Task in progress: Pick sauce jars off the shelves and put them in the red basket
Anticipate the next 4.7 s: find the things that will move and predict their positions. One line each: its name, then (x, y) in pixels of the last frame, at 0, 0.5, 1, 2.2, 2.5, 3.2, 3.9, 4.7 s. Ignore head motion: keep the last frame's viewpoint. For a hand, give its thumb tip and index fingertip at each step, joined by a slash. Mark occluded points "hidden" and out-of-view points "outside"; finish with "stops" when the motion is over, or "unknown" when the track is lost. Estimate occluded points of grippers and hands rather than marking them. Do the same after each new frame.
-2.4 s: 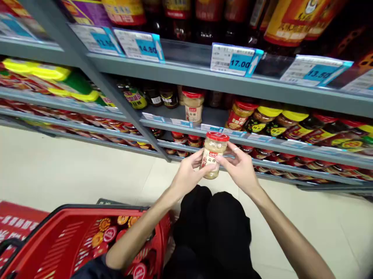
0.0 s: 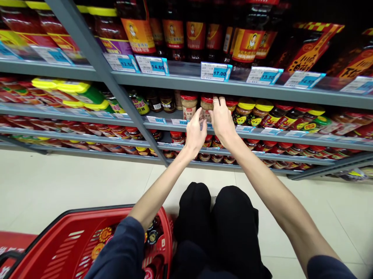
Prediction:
pale garlic jar with red lid: (207, 109) (207, 110) (204, 108) (205, 110) (209, 109) (203, 114) (160, 142) (152, 108)
left hand: (207, 118)/(204, 107) (188, 100)/(184, 93) (194, 103)/(187, 95) (195, 106)/(188, 94) (193, 106)/(186, 93) (167, 127)/(168, 120) (149, 140)/(166, 135) (164, 119)/(148, 95)
right hand: (210, 108)/(209, 94) (204, 105)/(208, 98) (210, 108)/(209, 93) (197, 104)/(203, 91) (209, 104)/(208, 99) (197, 119)/(209, 100) (155, 129)/(154, 110) (164, 120)/(148, 102)

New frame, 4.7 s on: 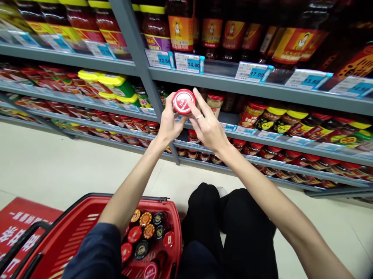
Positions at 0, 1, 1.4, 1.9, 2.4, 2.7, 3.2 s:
pale garlic jar with red lid: (184, 105) (214, 107) (213, 105) (213, 105) (214, 109) stops
pale garlic jar with red lid: (214, 105) (199, 104) (200, 103) (199, 104) stops
left hand: (194, 117)/(181, 93) (199, 111)/(194, 101) (202, 112)/(197, 106) (203, 114)/(196, 108) (152, 177)/(153, 175) (129, 233)/(131, 238) (197, 118)/(193, 116)
right hand: (195, 119)/(183, 99) (210, 114)/(202, 105) (207, 106)/(206, 92) (200, 104)/(204, 92) (212, 137)/(210, 129) (198, 145)/(196, 140) (210, 121)/(210, 120)

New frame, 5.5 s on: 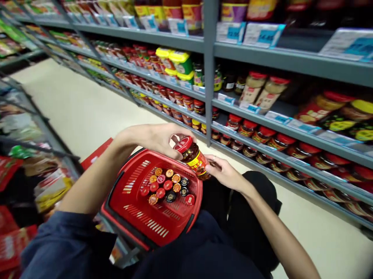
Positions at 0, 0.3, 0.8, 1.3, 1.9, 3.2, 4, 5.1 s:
dark chili sauce jar with red lid and yellow-red label: (193, 157) (227, 153) (186, 170) hidden hidden (210, 223) (210, 223) hidden
orange chili sauce jar with red lid and red label: (189, 201) (189, 201) (189, 201) (189, 201) hidden (232, 145) (274, 143) (306, 162)
right hand: (205, 166)/(197, 158) (227, 174)/(226, 155) (224, 170)/(220, 156) (212, 172)/(208, 168) (214, 173)/(210, 170) (248, 168)/(249, 148) (309, 135)/(308, 118) outside

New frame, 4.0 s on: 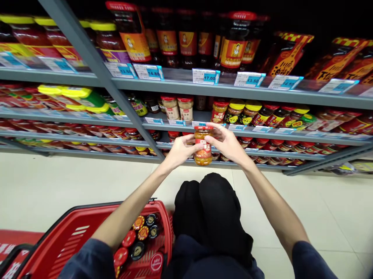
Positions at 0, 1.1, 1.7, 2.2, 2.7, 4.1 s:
orange chili sauce jar with red lid and red label: (203, 145) (221, 154) (276, 174) (338, 178) (335, 161) (334, 122)
left hand: (205, 145)/(204, 137) (229, 145)/(226, 137) (308, 168)/(292, 164) outside/(366, 173) outside/(361, 152) outside/(342, 100)
right hand: (205, 137)/(205, 123) (238, 146)/(238, 124) (327, 173)/(322, 156) outside outside outside

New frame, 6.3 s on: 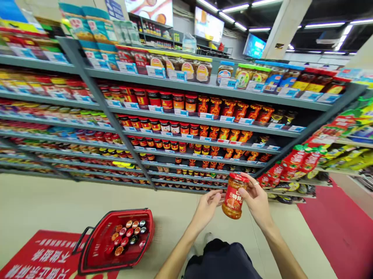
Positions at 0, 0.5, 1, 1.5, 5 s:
orange chili sauce jar with red lid and red label: (235, 196) (208, 180) (182, 182) (179, 157) (189, 147)
left hand: (223, 194)/(226, 192) (198, 190)/(202, 188) (174, 179)/(177, 176) (175, 156)/(177, 152) unknown
right hand: (239, 188)/(242, 174) (210, 172)/(212, 161) (180, 177)/(185, 168) (177, 162)/(178, 152) (166, 175)/(164, 180)

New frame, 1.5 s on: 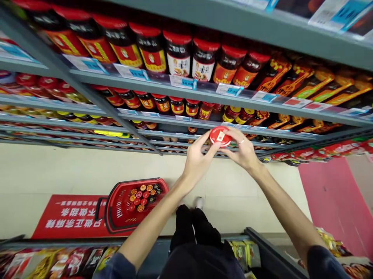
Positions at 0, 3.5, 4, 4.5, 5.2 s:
orange chili sauce jar with red lid and red label: (220, 139) (220, 111) stops
blue and white price tag: hidden (225, 134) (227, 128) (228, 128) (230, 129)
right hand: (219, 150)/(222, 131) (197, 172)/(194, 177) (225, 126)/(226, 121) (232, 127)/(231, 123) (234, 125)/(232, 124)

